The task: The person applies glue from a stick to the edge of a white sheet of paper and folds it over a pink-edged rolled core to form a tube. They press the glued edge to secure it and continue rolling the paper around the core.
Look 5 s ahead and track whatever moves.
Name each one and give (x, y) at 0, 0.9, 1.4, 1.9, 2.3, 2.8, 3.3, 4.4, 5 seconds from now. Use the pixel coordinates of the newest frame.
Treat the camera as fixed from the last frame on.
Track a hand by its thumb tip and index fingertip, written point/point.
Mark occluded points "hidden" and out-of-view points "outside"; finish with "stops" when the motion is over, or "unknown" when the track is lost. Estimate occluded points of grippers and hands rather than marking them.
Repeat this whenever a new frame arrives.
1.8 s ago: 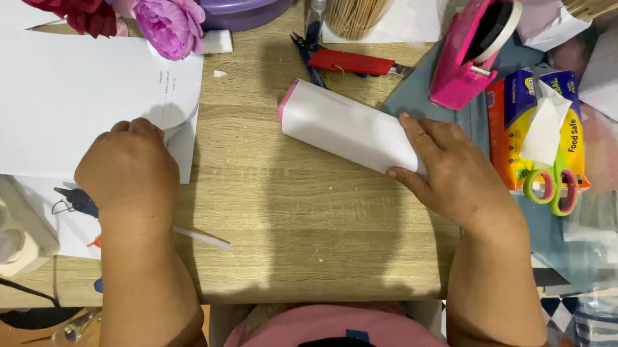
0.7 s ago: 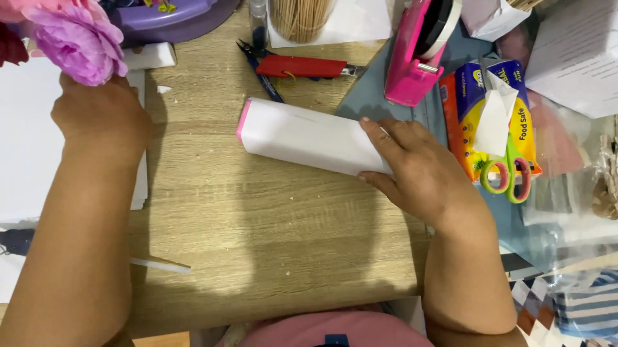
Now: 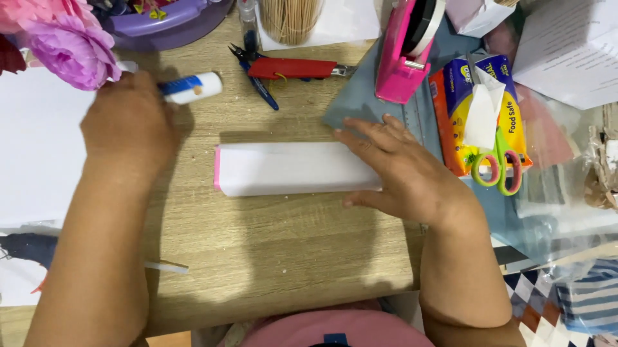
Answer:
white paper roll with pink-edged core: (301, 168) (301, 168) (301, 168) (303, 168) (344, 123) (255, 173) (270, 185) (267, 190) (257, 193)
white sheet of paper: (43, 149) (43, 149) (17, 145) (20, 141) (80, 157) (207, 220) (237, 174) (228, 164) (220, 165)
white and blue glue stick: (179, 90) (408, 126) (385, 153) stops
white glue stick cap: hidden (434, 143) (425, 153) (414, 165) (403, 177) stops
left hand: (172, 106)/(153, 93) (149, 149)/(116, 149) (136, 157)/(120, 175) (125, 163)/(107, 177) (199, 192)/(210, 169) (320, 236)/(330, 232) (337, 242)/(350, 229) (264, 220)/(248, 217) (267, 238)/(234, 189)
right hand: (349, 202)/(338, 132) (418, 135)/(427, 112) (357, 171)/(358, 129) (348, 204)/(334, 144) (393, 168)/(401, 106) (310, 201)/(301, 148) (318, 216)/(298, 160) (325, 241)/(297, 193) (315, 208)/(317, 202)

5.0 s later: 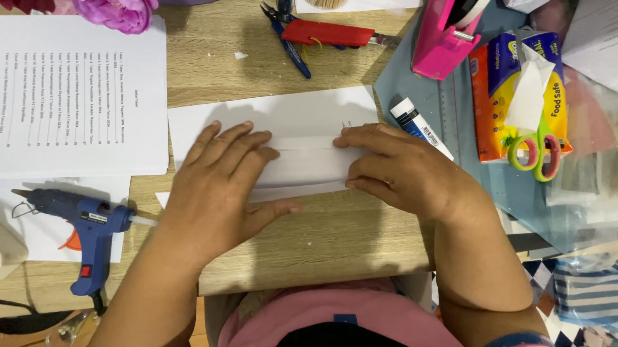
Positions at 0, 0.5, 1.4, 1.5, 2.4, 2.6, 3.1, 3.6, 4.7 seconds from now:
white paper roll with pink-edged core: (295, 163) (296, 163) (295, 162) (298, 163) (311, 162) (298, 157) (296, 170) (305, 129) (305, 129)
white sheet of paper: (275, 125) (277, 128) (275, 136) (278, 136) (288, 173) stops
white and blue glue stick: (422, 130) (422, 130) (422, 130) (422, 130) (346, 193) (356, 166) (345, 176) (346, 197) (334, 200)
white glue stick cap: (445, 153) (445, 153) (445, 153) (445, 153) (345, 189) (312, 200) (306, 214) (296, 221) (303, 216)
left hand: (301, 210)/(271, 157) (285, 210)/(265, 141) (280, 195)/(269, 152) (280, 194)/(271, 156) (340, 227)/(312, 168) (342, 232)/(310, 166) (321, 218)/(299, 203) (297, 219)/(292, 240) (315, 230)/(290, 227)
right hand: (351, 182)/(352, 176) (353, 180)/(356, 174) (340, 173)/(346, 174) (340, 176)/(347, 175) (334, 211)/(321, 167) (370, 180)/(375, 138) (346, 182)/(339, 155) (415, 227)/(356, 147) (351, 208)/(348, 188)

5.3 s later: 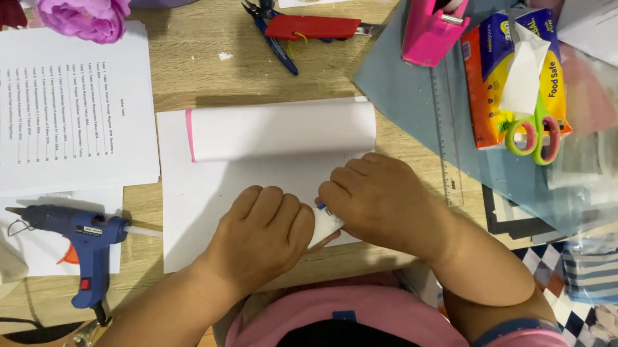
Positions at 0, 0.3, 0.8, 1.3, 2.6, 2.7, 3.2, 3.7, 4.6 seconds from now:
white paper roll with pink-edged core: (281, 132) (281, 132) (281, 132) (281, 132) (281, 132) (281, 132) (281, 132) (276, 135) (283, 145)
white and blue glue stick: (328, 218) (441, 136) (419, 172) (406, 151) (334, 181) (334, 178) (415, 179) (314, 246) (336, 220)
white glue stick cap: (317, 230) (266, 253) (297, 209) (352, 137) (419, 95) stops
left hand: (300, 209)/(288, 233) (294, 258)/(258, 259) (298, 242)/(303, 203) (308, 218)/(293, 161) (315, 217)/(307, 184) (314, 211)/(302, 182) (281, 178)/(258, 137) (254, 165)/(228, 102) (253, 186)/(224, 128)
right hand: (318, 191)/(346, 203) (425, 108)/(435, 109) (360, 211)/(371, 165) (358, 162)/(365, 123) (326, 213)/(323, 168) (323, 209)/(324, 161) (366, 195)/(378, 182) (316, 252)/(318, 232) (357, 203)/(344, 209)

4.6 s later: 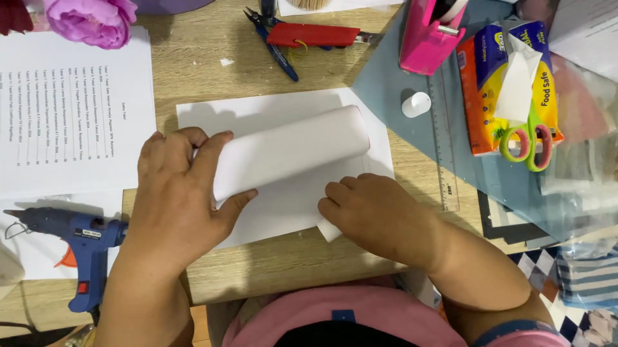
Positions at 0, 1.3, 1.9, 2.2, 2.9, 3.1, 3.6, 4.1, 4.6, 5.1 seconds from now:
white paper roll with pink-edged core: (285, 151) (289, 172) (288, 170) (288, 172) (282, 174) (283, 175) (277, 174) (269, 178) (276, 176) (283, 176)
white sheet of paper: (288, 188) (273, 137) (271, 141) (271, 142) (262, 143) (260, 145) (261, 149) (256, 147) (265, 150) (265, 147)
white and blue glue stick: (335, 226) (349, 203) (360, 184) (376, 148) (342, 159) (338, 170) (308, 178) (274, 192) (299, 189) (330, 182)
left hand: (254, 191)/(227, 134) (257, 215)/(263, 178) (253, 206)/(242, 207) (256, 207)/(243, 206) (254, 206)/(245, 209) (255, 205)/(250, 206) (258, 211)/(250, 208) (257, 211)/(253, 202) (257, 209)/(253, 205) (255, 211)/(249, 211)
right hand: (355, 209)/(343, 215) (346, 193)/(336, 188) (327, 185)/(345, 174) (348, 180)/(363, 128) (348, 180)/(331, 133) (336, 189)/(338, 155) (305, 196)/(315, 146) (271, 210)/(255, 162) (298, 208)/(283, 152) (329, 198)/(334, 150)

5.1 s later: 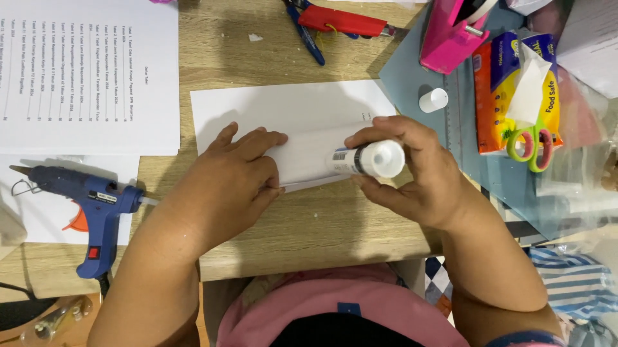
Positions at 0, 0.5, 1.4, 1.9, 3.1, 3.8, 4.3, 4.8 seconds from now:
white paper roll with pink-edged core: (308, 155) (311, 152) (318, 143) (318, 143) (318, 143) (318, 143) (318, 143) (282, 154)
white sheet of paper: (296, 123) (297, 120) (302, 183) stops
white and blue glue stick: (365, 160) (399, 115) (311, 159) (311, 176) (316, 177) (313, 161) (356, 150) (284, 192)
left hand: (276, 189)/(268, 188) (281, 184)/(275, 176) (299, 182)/(286, 138) (300, 197)/(296, 155) (309, 202)/(304, 156) (304, 171)/(289, 142) (289, 180)/(259, 101) (244, 143)/(231, 130)
right hand: (357, 178)/(377, 126) (428, 105)/(414, 78) (338, 181)/(346, 140) (363, 157)/(322, 200) (357, 154)/(316, 176) (345, 176)/(321, 174) (395, 155)/(372, 128) (288, 213)/(286, 168)

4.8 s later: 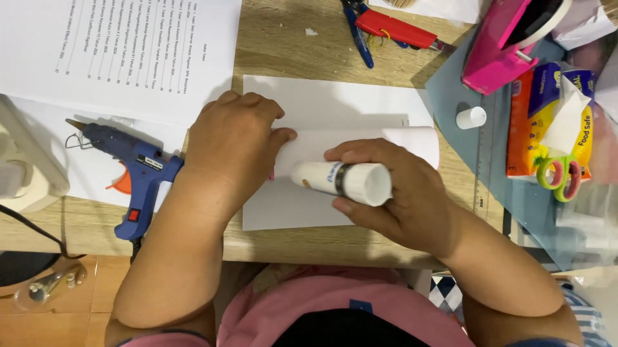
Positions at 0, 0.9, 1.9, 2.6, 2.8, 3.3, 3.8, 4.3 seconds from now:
white paper roll with pink-edged core: (333, 145) (320, 147) (351, 153) (351, 148) (348, 152) (347, 152) (354, 153) (365, 153)
white and blue glue stick: (338, 179) (336, 169) (482, 156) (371, 176) (428, 176) (485, 185) (530, 172) (504, 162)
left hand: (289, 131)/(276, 116) (296, 139)/(288, 114) (294, 139)/(283, 107) (294, 140)/(281, 102) (293, 139)/(281, 103) (290, 140)/(283, 104) (286, 128)/(293, 105) (307, 129)/(323, 117)
right hand: (337, 201)/(346, 157) (319, 188)/(327, 149) (472, 168)/(494, 144) (347, 202)/(364, 160) (412, 197)/(437, 160) (462, 208)/(497, 178) (510, 189)/(544, 196) (484, 177)/(510, 180)

